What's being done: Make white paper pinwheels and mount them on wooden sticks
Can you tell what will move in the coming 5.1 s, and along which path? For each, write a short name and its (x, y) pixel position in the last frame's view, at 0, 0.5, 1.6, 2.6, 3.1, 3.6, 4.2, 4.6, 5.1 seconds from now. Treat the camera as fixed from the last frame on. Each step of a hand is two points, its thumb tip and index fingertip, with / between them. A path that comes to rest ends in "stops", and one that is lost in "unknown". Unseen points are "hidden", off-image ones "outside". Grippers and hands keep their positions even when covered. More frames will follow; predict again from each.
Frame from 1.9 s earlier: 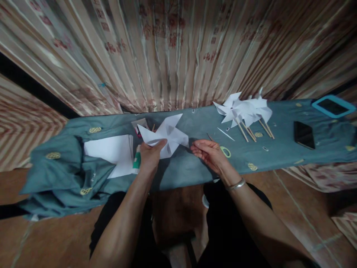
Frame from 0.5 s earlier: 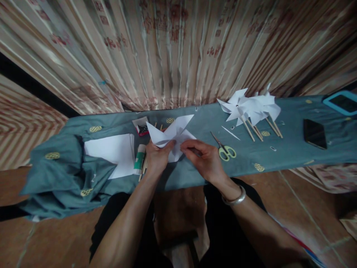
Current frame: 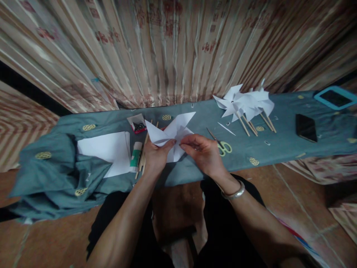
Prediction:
left hand: (176, 139)/(167, 130) (176, 142)/(169, 134) (176, 142)/(168, 136) (177, 145)/(171, 140) (178, 145)/(171, 140) (179, 147)/(173, 143) (177, 148)/(167, 136) (177, 147)/(170, 137) (177, 144)/(168, 139)
right hand: (180, 146)/(181, 144) (180, 146)/(184, 143) (180, 147)/(180, 149) (180, 149)/(181, 149) (180, 149)/(181, 150) (181, 150)/(182, 151) (180, 148)/(181, 150) (180, 148)/(184, 148) (184, 143)/(188, 143)

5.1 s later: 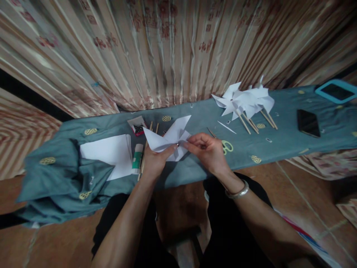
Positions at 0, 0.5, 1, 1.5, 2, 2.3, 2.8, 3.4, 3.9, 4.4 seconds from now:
white paper pinwheel: (174, 142) (182, 148) (183, 149) (182, 149) (183, 149) (182, 149) stops
small metal thumbtack: (178, 144) (184, 150) (184, 152) hidden hidden hidden hidden hidden hidden hidden
left hand: (177, 145)/(169, 140) (184, 150)/(176, 142) (186, 151)/(177, 141) (185, 150)/(175, 144) (184, 151)/(176, 145) (181, 150)/(174, 147) stops
right hand: (184, 144)/(189, 143) (185, 149)/(185, 146) (185, 153)/(185, 150) (185, 153)/(185, 149) (184, 154)/(183, 149) (183, 153)/(182, 148) (182, 153)/(181, 148) (182, 150)/(181, 147) stops

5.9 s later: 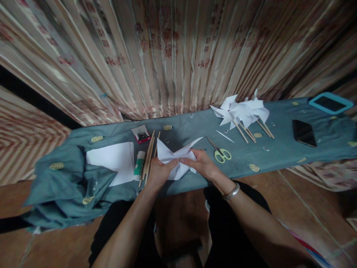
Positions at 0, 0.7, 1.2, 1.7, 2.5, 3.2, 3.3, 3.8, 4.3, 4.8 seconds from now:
white paper pinwheel: (178, 158) (190, 159) (193, 162) (200, 166) (203, 165) (204, 167) (204, 166) (205, 158) (199, 156) (200, 167)
wooden stick: (154, 154) (155, 151) (157, 151) (179, 154) (184, 160) (185, 163) (185, 163) (178, 171) (182, 169) (184, 166)
left hand: (179, 159)/(176, 156) (155, 150)/(159, 144) (158, 150)/(161, 147) (181, 155)/(183, 154) (185, 163)/(189, 159) (184, 166)/(188, 163) (182, 167)/(188, 163) (185, 169)/(193, 171) (182, 170)/(190, 170) (178, 174)/(189, 167)
right hand: (178, 162)/(179, 159) (195, 159)/(193, 157) (198, 163)/(195, 161) (206, 165)/(201, 164) (215, 162)/(209, 160) (214, 163)/(212, 160) (215, 163)/(212, 160) (209, 159)/(206, 156) (202, 158)/(197, 155) (208, 164)/(203, 162)

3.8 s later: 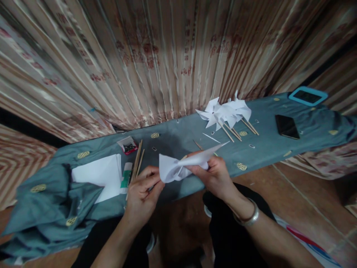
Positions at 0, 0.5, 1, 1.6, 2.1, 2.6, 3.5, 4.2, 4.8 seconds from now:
white paper pinwheel: (183, 165) (178, 164) (179, 175) (179, 175) (179, 175) (180, 175) (179, 176) (174, 162) (177, 164)
wooden stick: (157, 182) (163, 178) (163, 176) (161, 175) (162, 175) (164, 175) (161, 177) (156, 179) (161, 182)
left hand: (165, 178)/(173, 179) (162, 179)/(170, 179) (157, 184)/(168, 176) (155, 183)/(165, 174) (154, 184)/(166, 176) (156, 183)/(166, 176) (155, 183)/(164, 176) (158, 177)/(164, 175) (165, 179)/(168, 177)
right hand: (186, 166)/(184, 163) (180, 165)/(178, 162) (188, 170)/(181, 169) (187, 171)/(180, 169) (188, 170)/(180, 168) (188, 169)/(181, 169) (183, 174)/(180, 171) (174, 163)/(174, 160) (178, 165)/(178, 161)

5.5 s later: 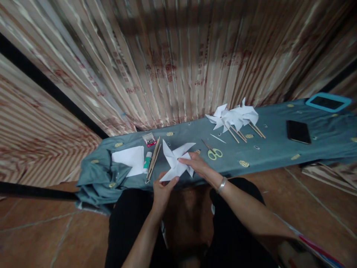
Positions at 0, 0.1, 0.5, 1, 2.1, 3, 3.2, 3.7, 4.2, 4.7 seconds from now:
white paper pinwheel: (177, 160) (175, 163) (171, 170) (171, 170) (172, 171) (174, 170) (174, 171) (172, 171) (169, 165) (160, 145)
wooden stick: (171, 185) (171, 188) (170, 201) (172, 200) (175, 202) (177, 199) (179, 199) (177, 201) (173, 196) (170, 172)
small metal thumbtack: hidden hidden hidden hidden hidden hidden hidden hidden (169, 165) (160, 145)
right hand: (176, 160)/(178, 161) (173, 163)/(177, 164) (172, 171)/(175, 169) (174, 171)/(177, 167) (174, 171)/(178, 165) (174, 172)/(179, 168) (174, 172)/(180, 168) (173, 172)/(179, 169) (168, 162)/(177, 165) (184, 146)/(184, 149)

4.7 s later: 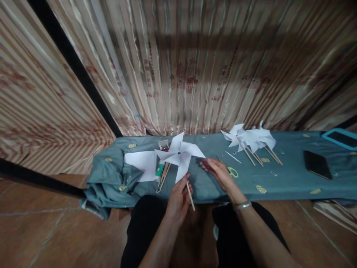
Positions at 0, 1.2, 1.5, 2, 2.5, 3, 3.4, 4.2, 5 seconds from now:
white paper pinwheel: (180, 153) (193, 142) (198, 144) (196, 143) (194, 143) (194, 143) (195, 143) (191, 140) (203, 144)
wooden stick: (187, 184) (194, 165) (197, 167) (197, 166) (196, 165) (197, 168) (196, 166) (193, 163) (199, 168)
small metal thumbtack: (180, 153) (193, 142) (198, 143) (196, 143) (194, 143) (194, 143) (195, 143) (191, 140) (203, 144)
left hand: (187, 175)/(188, 174) (198, 166)/(195, 164) (201, 169)/(198, 167) (201, 169)/(197, 166) (200, 168)/(196, 165) (201, 168)/(197, 165) (201, 169)/(197, 166) (196, 164)/(193, 162) (202, 173)/(199, 171)
right hand: (206, 159)/(202, 162) (215, 149)/(215, 150) (214, 149)/(215, 148) (210, 153)/(212, 154) (204, 155)/(205, 158) (199, 158)/(200, 163) (217, 148)/(217, 153) (192, 178)/(194, 183) (224, 147)/(225, 146)

